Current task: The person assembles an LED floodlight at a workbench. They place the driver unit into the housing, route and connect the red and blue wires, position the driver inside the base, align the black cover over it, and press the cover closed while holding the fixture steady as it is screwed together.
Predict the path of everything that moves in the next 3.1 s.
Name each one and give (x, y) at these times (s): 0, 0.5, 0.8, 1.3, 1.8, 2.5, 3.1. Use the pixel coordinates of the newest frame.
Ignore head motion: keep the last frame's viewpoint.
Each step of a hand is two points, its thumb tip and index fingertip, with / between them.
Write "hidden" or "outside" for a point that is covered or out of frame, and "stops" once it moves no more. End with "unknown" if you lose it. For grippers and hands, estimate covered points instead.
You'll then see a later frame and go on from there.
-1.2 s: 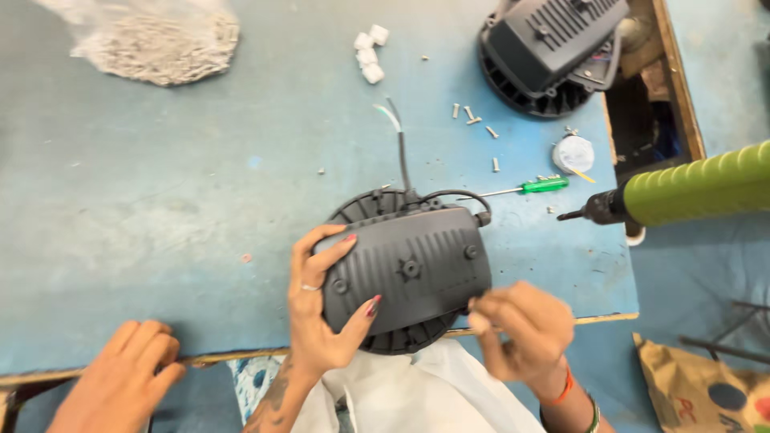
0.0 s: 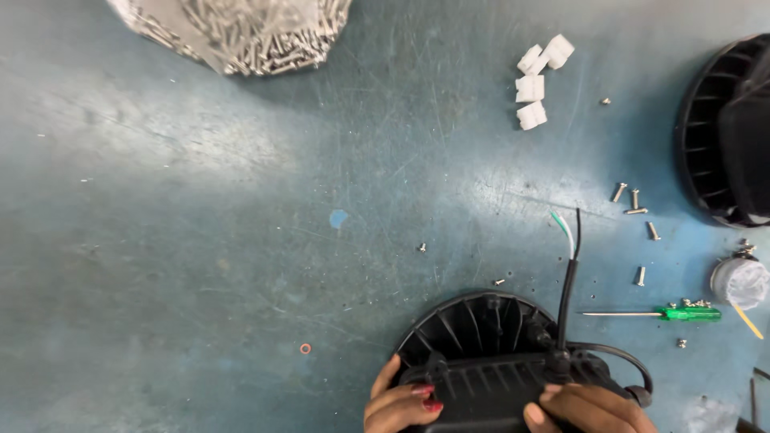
black ribbed floodlight cover: (511, 403) outside outside (512, 422) (507, 417) outside outside
left hand: (436, 410)/(430, 411) outside/(431, 398) (416, 373)/(434, 338) (432, 349)/(452, 347) (430, 324)/(448, 324) outside/(438, 352) (438, 403)/(453, 368)
right hand: (523, 409)/(526, 408) (640, 411)/(638, 401) (593, 398)/(598, 361) (602, 395)/(598, 361) (603, 393)/(598, 364) (602, 392)/(603, 365) outside/(607, 418)

